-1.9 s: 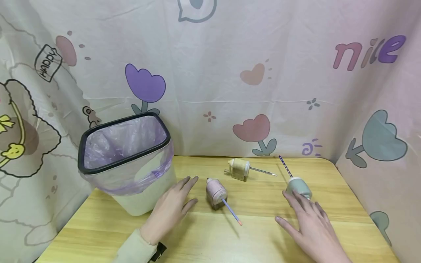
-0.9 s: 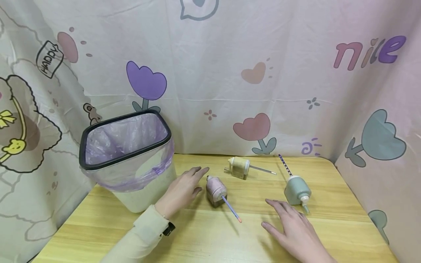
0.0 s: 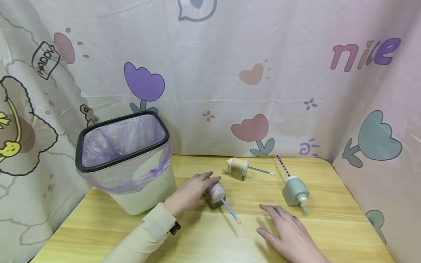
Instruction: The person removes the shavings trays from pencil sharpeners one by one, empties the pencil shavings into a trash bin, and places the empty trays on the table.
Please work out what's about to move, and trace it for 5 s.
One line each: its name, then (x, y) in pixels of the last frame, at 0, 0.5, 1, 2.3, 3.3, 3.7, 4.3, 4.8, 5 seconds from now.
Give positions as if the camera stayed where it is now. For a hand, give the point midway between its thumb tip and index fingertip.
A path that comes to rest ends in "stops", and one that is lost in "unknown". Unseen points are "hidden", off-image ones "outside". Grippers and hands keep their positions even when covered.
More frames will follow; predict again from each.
pink pencil sharpener with blue pencil: (216, 193) (215, 193) (215, 194) (212, 197) (211, 198) (213, 200) (216, 202) stops
clear plastic shavings tray: (216, 202) (216, 202) (216, 202) (214, 207) (217, 209) (219, 211) (224, 214) (226, 216) (226, 217)
left hand: (207, 189) (209, 190) (211, 191) (208, 197) (207, 199) (209, 201) (213, 204) (215, 205) (215, 207)
right hand: (255, 220) (257, 217) (262, 214) (263, 216) (253, 215) (246, 215) (236, 215) (231, 215) (229, 215)

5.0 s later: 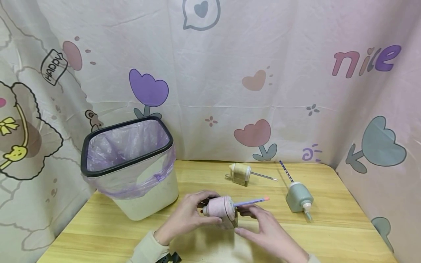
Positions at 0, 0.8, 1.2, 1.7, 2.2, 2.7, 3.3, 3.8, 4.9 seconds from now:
clear plastic shavings tray: (230, 222) (230, 226) (230, 227) (229, 227) (229, 228) (231, 226) (232, 224) (234, 221) (238, 215)

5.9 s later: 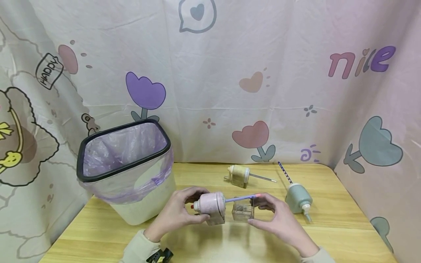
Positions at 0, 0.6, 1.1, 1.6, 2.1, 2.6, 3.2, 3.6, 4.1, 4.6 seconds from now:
pink pencil sharpener with blue pencil: (211, 206) (209, 205) (209, 204) (207, 203) (207, 203) (211, 208) (217, 215) (218, 217) (220, 219) (221, 220)
clear plastic shavings tray: (243, 210) (253, 201) (258, 197) (262, 194) (265, 191) stops
left hand: (205, 208) (204, 207) (203, 207) (202, 206) (201, 207) (205, 211) (211, 218) (212, 220) stops
right hand: (247, 212) (257, 203) (261, 200) (266, 197) (269, 194) stops

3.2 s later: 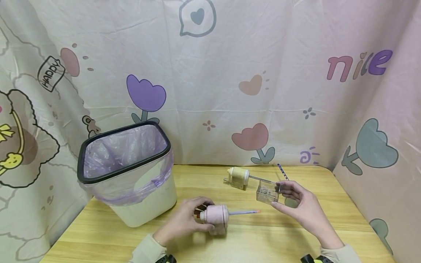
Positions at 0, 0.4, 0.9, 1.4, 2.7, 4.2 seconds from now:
pink pencil sharpener with blue pencil: (216, 217) (218, 218) (219, 221) (220, 222) (220, 226) (220, 226)
clear plastic shavings tray: (268, 192) (268, 192) (267, 193) (268, 193) (267, 193) (257, 178)
left hand: (211, 220) (212, 222) (213, 223) (214, 224) (209, 220) (71, 163)
right hand: (271, 194) (271, 194) (271, 194) (271, 195) (270, 194) (261, 180)

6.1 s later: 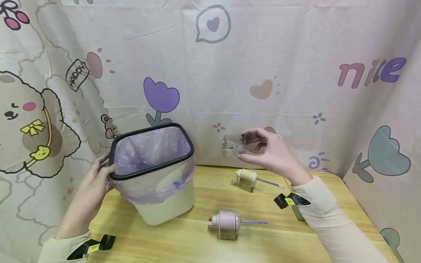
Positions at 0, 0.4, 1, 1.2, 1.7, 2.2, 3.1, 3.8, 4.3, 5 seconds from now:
clear plastic shavings tray: (233, 145) (219, 137) (196, 128) (191, 127) (184, 128) (184, 132) (178, 135) hidden hidden hidden
right hand: (237, 147) (221, 138) (196, 128) (190, 127) (181, 129) (178, 133) (170, 130) (168, 129) (169, 130) (170, 132)

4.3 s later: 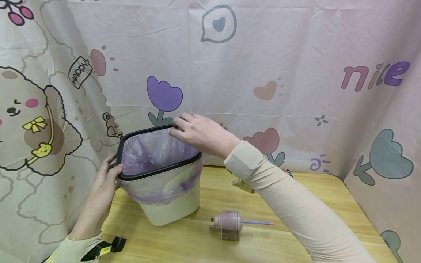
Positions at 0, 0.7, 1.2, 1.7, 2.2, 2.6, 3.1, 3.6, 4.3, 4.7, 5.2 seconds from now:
clear plastic shavings tray: hidden hidden (183, 135) (197, 131) (211, 128) (223, 129) (230, 135) (237, 141) (247, 150) (251, 156) (259, 164)
left hand: (112, 158) (111, 159) (112, 158) (111, 157) (110, 157) (109, 157) (109, 158) (111, 158) (114, 157) (115, 156) (123, 157)
right hand: (174, 129) (175, 131) (179, 130) (192, 130) (208, 129) (222, 130) (231, 137) (239, 144) (249, 152) (253, 157) (259, 166)

